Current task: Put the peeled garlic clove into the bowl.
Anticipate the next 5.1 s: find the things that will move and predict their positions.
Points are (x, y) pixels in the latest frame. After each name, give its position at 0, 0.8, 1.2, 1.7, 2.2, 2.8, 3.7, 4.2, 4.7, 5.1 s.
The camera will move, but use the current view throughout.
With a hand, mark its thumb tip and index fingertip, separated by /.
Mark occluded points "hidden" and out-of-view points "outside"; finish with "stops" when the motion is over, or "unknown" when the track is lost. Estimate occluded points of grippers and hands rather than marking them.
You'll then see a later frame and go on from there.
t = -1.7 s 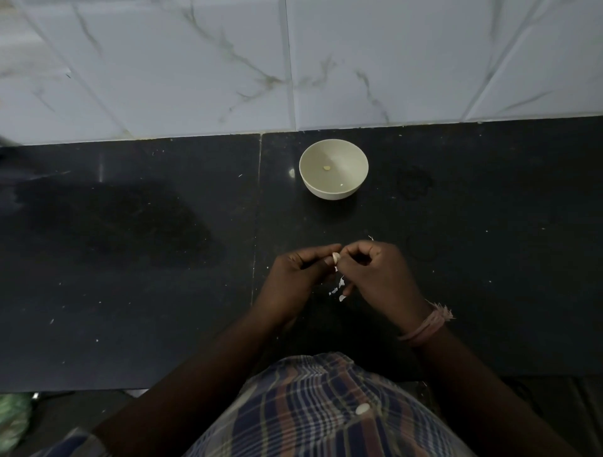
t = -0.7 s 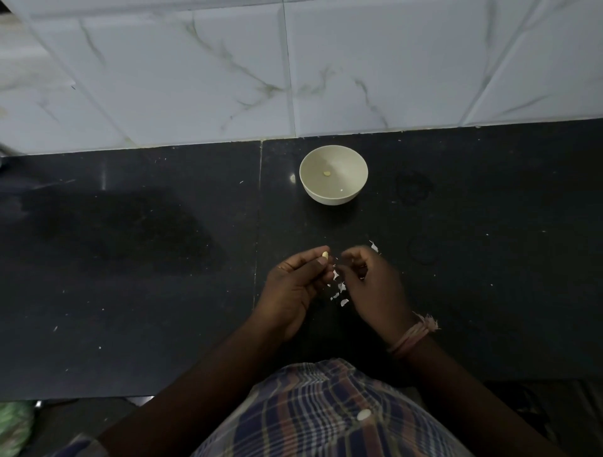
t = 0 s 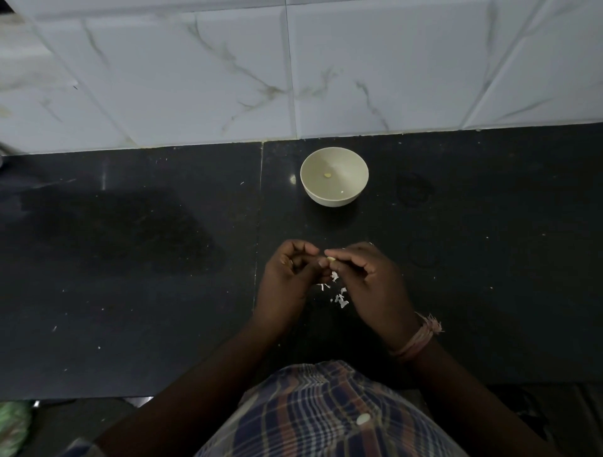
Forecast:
small garlic clove: (331, 259) (331, 255) (334, 253) (336, 205) (336, 193) (337, 182) stops
small garlic clove: hidden hidden hidden hidden hidden hidden hidden (344, 252) (346, 239) (346, 245)
left hand: (322, 262)/(316, 254) (329, 263)/(320, 253) (327, 252)/(321, 244) (328, 209)/(334, 199) (307, 196)/(315, 194) (341, 250)/(352, 247) (360, 250)/(364, 256) (341, 261)/(347, 259) (344, 242)/(346, 240) (342, 250)/(345, 245)
right hand: (335, 262)/(329, 250) (342, 259)/(342, 238) (340, 254)/(346, 238) (343, 206)/(350, 186) (346, 185)/(344, 168) (388, 246)/(383, 243) (370, 256)/(369, 261) (354, 255)/(350, 248) (352, 243)/(346, 244) (347, 247)/(346, 260)

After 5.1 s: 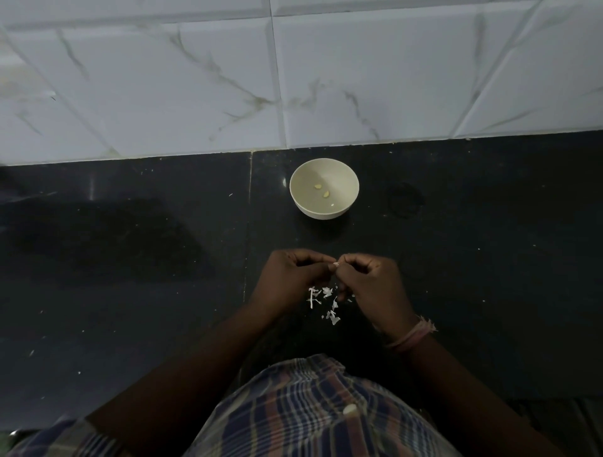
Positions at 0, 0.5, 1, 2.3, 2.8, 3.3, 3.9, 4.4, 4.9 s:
small garlic clove: (335, 264) (339, 268) (335, 268) (325, 268) (329, 271) (328, 270) (327, 269) (318, 264) (313, 272)
left hand: (332, 269)/(335, 264) (332, 274)/(338, 269) (331, 272)/(333, 264) (319, 269)/(323, 266) (322, 273)/(327, 269) (323, 272)/(329, 269) (317, 270)/(332, 272) (318, 269)/(329, 266) (309, 276)/(321, 279)
right hand: (337, 266)/(336, 279) (343, 268)/(335, 275) (339, 272)/(333, 275) (343, 265)/(344, 275) (337, 276)/(329, 275) (334, 273)/(329, 275) (336, 271)/(327, 278) (338, 263)/(340, 276) (327, 274)/(322, 267)

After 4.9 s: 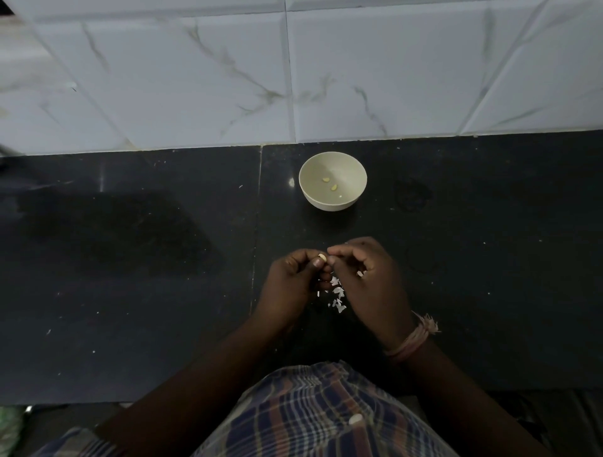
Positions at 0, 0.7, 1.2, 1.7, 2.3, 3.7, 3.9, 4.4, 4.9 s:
small garlic clove: (322, 257) hidden hidden (326, 258) (326, 245) (327, 233) (329, 234) (331, 237) (326, 231)
left hand: (318, 261)/(330, 264) (320, 270)/(332, 268) (324, 267)/(335, 265) (326, 264)/(340, 266) (323, 252)/(333, 247) (323, 237)/(325, 224) (325, 236)/(327, 224) (325, 240)/(326, 231) (324, 240)/(328, 231)
right hand: (335, 259)/(331, 252) (334, 273)/(334, 268) (334, 268)/(332, 270) (344, 253)/(338, 257) (333, 250)/(335, 242) (335, 238)/(331, 235) (333, 238)/(332, 237) stops

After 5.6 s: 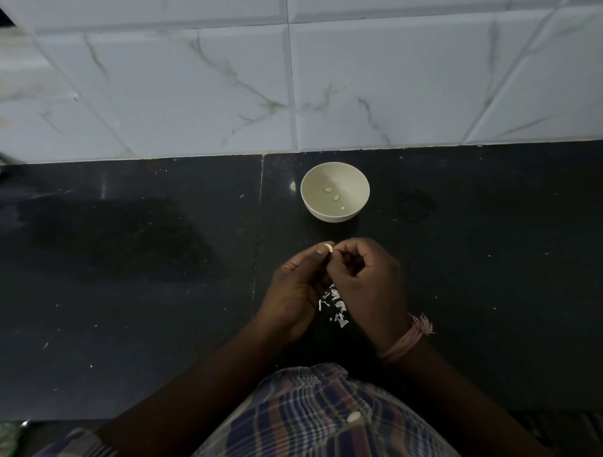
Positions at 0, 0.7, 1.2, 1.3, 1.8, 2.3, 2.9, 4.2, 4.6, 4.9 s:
left hand: (323, 252)/(335, 248) (329, 254)/(342, 254) (328, 258)/(339, 264) (327, 260)/(339, 263) (326, 257)/(331, 252) (323, 257)/(335, 251) (321, 257)/(336, 252) (323, 258)/(336, 248) (325, 260)/(336, 254) (323, 255)/(334, 248)
right hand: (334, 257)/(336, 251) (335, 261)/(341, 257) (337, 261)/(344, 259) (340, 258)/(344, 258) (346, 252)/(343, 245) (334, 257)/(336, 251) (332, 262)/(335, 259) (360, 235)/(357, 263) (356, 245)/(348, 259) (335, 251)/(335, 247)

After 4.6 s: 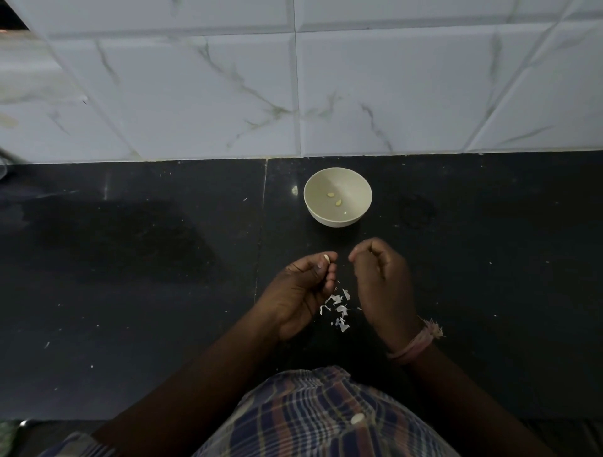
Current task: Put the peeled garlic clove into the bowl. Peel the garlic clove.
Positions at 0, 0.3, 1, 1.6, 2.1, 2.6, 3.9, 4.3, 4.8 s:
small garlic clove: (327, 258) (329, 253) (339, 254) (339, 252) (344, 214) hidden (335, 212) stops
left hand: (328, 264)/(339, 258) (326, 259)/(336, 253) (336, 261)/(337, 253) (337, 261)/(340, 255) (343, 208)/(341, 217) (332, 221)/(334, 217) (361, 288)/(374, 281) (363, 290)/(372, 293) (346, 288)/(344, 286)
right hand: (359, 250)/(350, 263) (338, 255)/(338, 251) (339, 256)/(341, 258) (345, 254)/(338, 263) (350, 255)/(341, 267) (352, 258)/(344, 271) (387, 307)/(391, 310) (372, 292)/(371, 287) (353, 287)/(346, 287)

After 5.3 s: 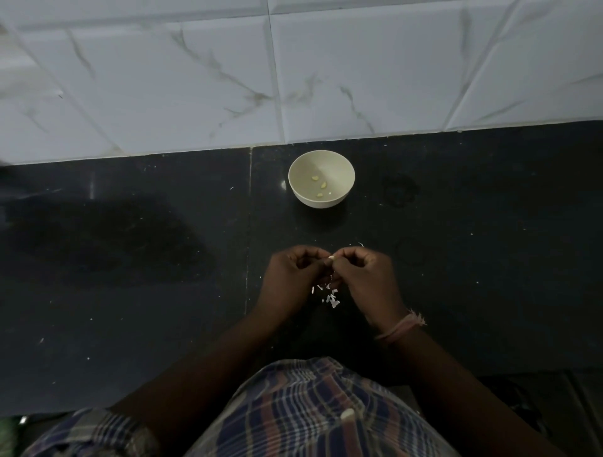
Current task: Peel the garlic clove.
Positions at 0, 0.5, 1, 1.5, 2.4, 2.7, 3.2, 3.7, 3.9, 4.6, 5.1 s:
small garlic clove: (331, 257) (332, 261) (329, 255) (329, 250) (315, 249) (325, 254) (323, 251) (322, 248) (323, 250) (327, 252) (318, 249)
left hand: (328, 262)/(332, 262) (328, 265)/(336, 264) (324, 259)/(330, 257) (324, 254)/(330, 249) (311, 251)/(322, 244) (319, 256)/(324, 249) (324, 256)/(324, 244) (321, 253)/(322, 243) (320, 253)/(323, 243) (326, 258)/(331, 248) (314, 254)/(321, 248)
right hand: (335, 262)/(331, 263) (333, 266)/(329, 273) (334, 256)/(328, 260) (331, 251)/(325, 256) (333, 251)/(334, 255) (332, 248)/(326, 248) (323, 252)/(326, 260) (324, 252)/(328, 266) (325, 253)/(326, 266) (327, 254)/(328, 258) (338, 254)/(333, 261)

